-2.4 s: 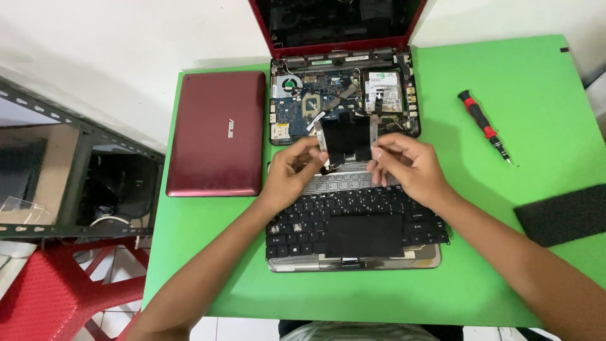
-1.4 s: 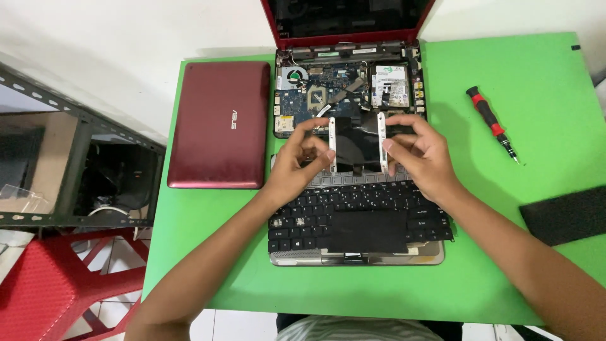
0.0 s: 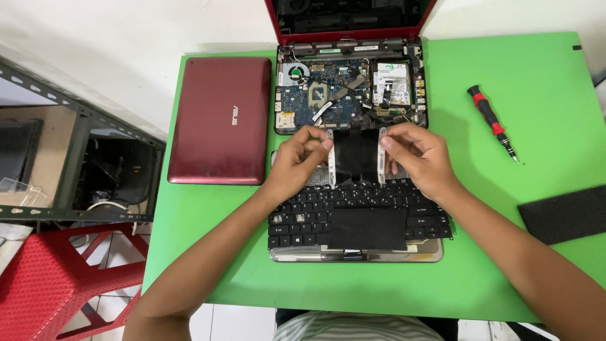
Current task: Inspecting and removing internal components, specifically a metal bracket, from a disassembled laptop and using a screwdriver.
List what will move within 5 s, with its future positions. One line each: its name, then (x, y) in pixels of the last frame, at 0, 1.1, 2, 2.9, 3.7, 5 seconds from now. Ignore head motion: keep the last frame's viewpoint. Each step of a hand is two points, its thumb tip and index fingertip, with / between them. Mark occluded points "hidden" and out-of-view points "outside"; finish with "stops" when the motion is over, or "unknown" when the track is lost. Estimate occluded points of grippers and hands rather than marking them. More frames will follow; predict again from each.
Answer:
metal drive bracket with black and silver foil: (356, 157) (367, 128) (357, 141) (355, 137) (357, 134) (354, 139)
left hand: (328, 145)/(330, 140) (322, 138)/(324, 157) (327, 154)/(341, 145) (330, 151)/(343, 141) (327, 150)/(339, 139) (326, 157)/(333, 134)
right hand: (385, 142)/(380, 140) (382, 146)/(375, 140) (383, 154)/(373, 139) (379, 157)/(366, 138) (380, 153)/(372, 136) (377, 159)/(366, 138)

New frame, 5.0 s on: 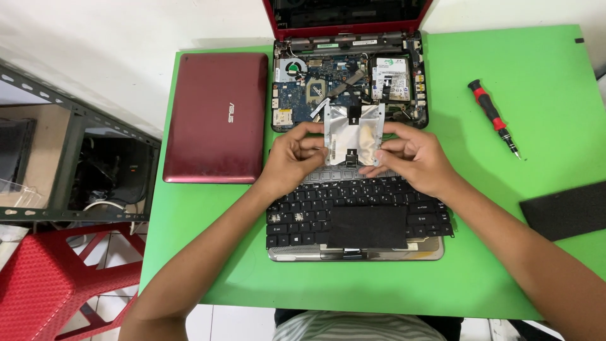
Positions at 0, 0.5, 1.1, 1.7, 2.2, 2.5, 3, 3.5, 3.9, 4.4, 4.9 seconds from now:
metal drive bracket with black and silver foil: (353, 135) (358, 134) (360, 138) (361, 144) (360, 154) (357, 161) (357, 162) (357, 159) (357, 162) stops
left hand: (325, 154)/(332, 130) (325, 153)/(329, 141) (329, 145)/(331, 136) (329, 149)/(329, 148) (326, 150)/(334, 142) (329, 153)/(336, 143) (330, 152)/(331, 150) (330, 145)/(333, 148) (329, 145)/(333, 153) (330, 145)/(339, 150) (331, 146)/(338, 149)
right hand: (377, 156)/(365, 134) (382, 149)/(370, 142) (381, 143)/(376, 147) (387, 147)/(385, 148) (386, 140)/(379, 132) (382, 146)/(372, 139) (383, 149)/(378, 134) (389, 139)/(385, 129) (386, 139)/(379, 134) stops

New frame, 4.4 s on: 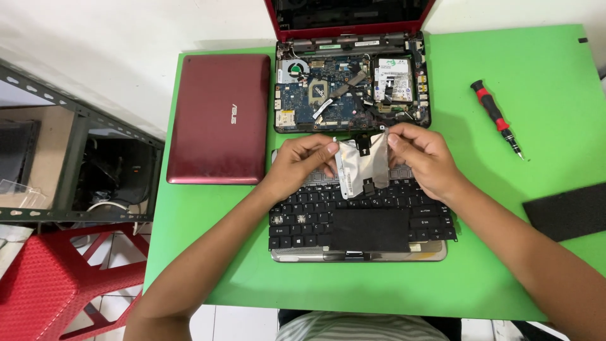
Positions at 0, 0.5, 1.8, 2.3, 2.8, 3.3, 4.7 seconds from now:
metal drive bracket with black and silver foil: (363, 165) (364, 164) (374, 150) (375, 154) (359, 117) (378, 130) (380, 144)
left hand: (333, 146)/(342, 150) (333, 147)/(341, 150) (340, 157)/(337, 118) (364, 188)/(370, 190) (340, 155)/(343, 151) (347, 162)/(351, 157) (356, 169)/(352, 172)
right hand: (392, 139)/(383, 138) (392, 137)/(382, 135) (399, 139)/(397, 131) (381, 170)/(385, 175) (385, 153)/(413, 109) (372, 157)/(371, 163) (367, 169)/(368, 173)

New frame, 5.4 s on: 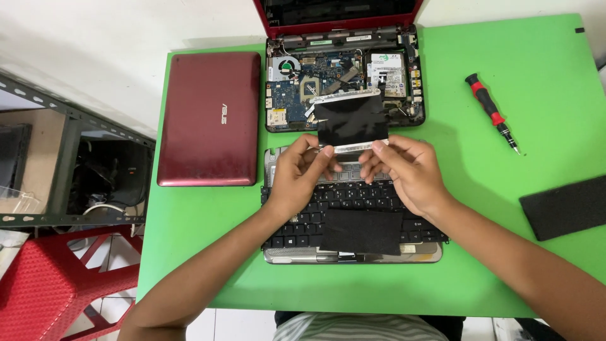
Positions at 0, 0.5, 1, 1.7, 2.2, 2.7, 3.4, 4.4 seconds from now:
metal drive bracket with black and silver foil: (351, 121) (343, 125) (342, 131) (370, 165) (363, 184) (353, 172) (348, 184) (347, 189)
left hand: (328, 151)/(331, 152) (337, 157)/(339, 145) (334, 157)/(335, 150) (355, 189)/(359, 181) (339, 163)/(346, 162) (322, 149)/(328, 142) (345, 166)/(348, 157) (344, 163)/(352, 162)
right hand: (375, 146)/(366, 154) (371, 151)/(364, 154) (370, 155)/(364, 154) (396, 138)/(377, 132) (369, 156)/(366, 154) (382, 165)/(377, 159) (369, 160)/(364, 154) (370, 157)/(367, 163)

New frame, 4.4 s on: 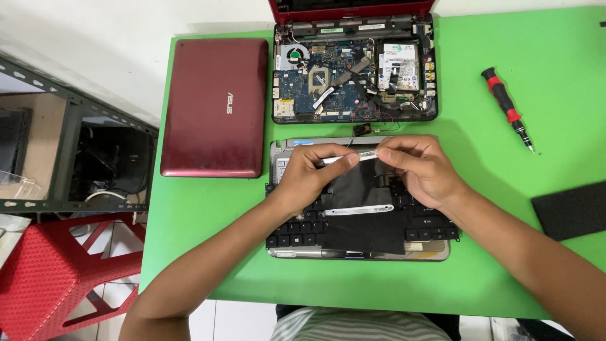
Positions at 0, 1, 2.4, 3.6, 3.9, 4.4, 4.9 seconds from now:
metal drive bracket with black and silver foil: (356, 184) (360, 177) (362, 181) (360, 156) (362, 156) (363, 159) (358, 163)
red and black screwdriver: (507, 108) (507, 108) (507, 108) (507, 108) (488, 100) (450, 147) (409, 169)
left hand: (355, 157)/(363, 156) (349, 156)/(355, 154) (347, 162)/(351, 157) (335, 147)/(340, 136) (338, 154)/(345, 134) (340, 173)/(362, 161) (337, 175)/(367, 166)
right hand: (381, 151)/(378, 157) (385, 151)/(394, 160) (369, 159)/(369, 157) (476, 89)/(486, 65) (488, 92)/(494, 64) (477, 101)/(498, 80) (430, 135)/(451, 110)

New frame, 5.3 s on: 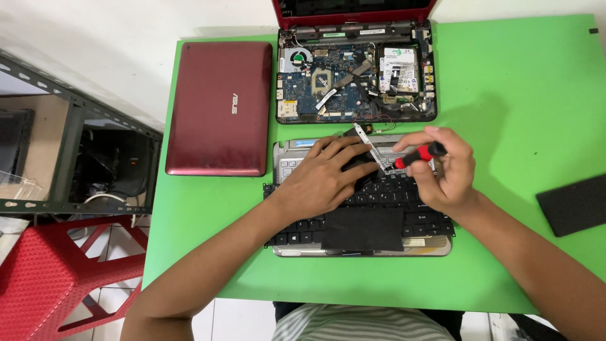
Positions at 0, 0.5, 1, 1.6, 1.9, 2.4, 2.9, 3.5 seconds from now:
metal drive bracket with black and silver foil: (360, 162) (360, 162) (360, 161) (359, 160) (361, 159) (358, 156) (352, 149) (360, 148)
red and black screwdriver: (415, 158) (416, 150) (412, 149) (407, 143) (404, 139) (428, 91) (441, 73) (437, 86)
left hand: (355, 177)/(375, 167) (348, 180)/(376, 168) (349, 178)/(376, 168) (349, 177)/(376, 168) (350, 178)/(376, 167) (366, 193)/(372, 164) (356, 176)/(347, 126) (351, 162)/(359, 140)
right hand: (416, 162)/(428, 127) (422, 155)/(434, 118) (407, 154)/(434, 114) (411, 150)/(401, 134) (396, 156)/(405, 145) (407, 142)/(417, 135) (422, 118)/(424, 116) (432, 135)/(432, 131)

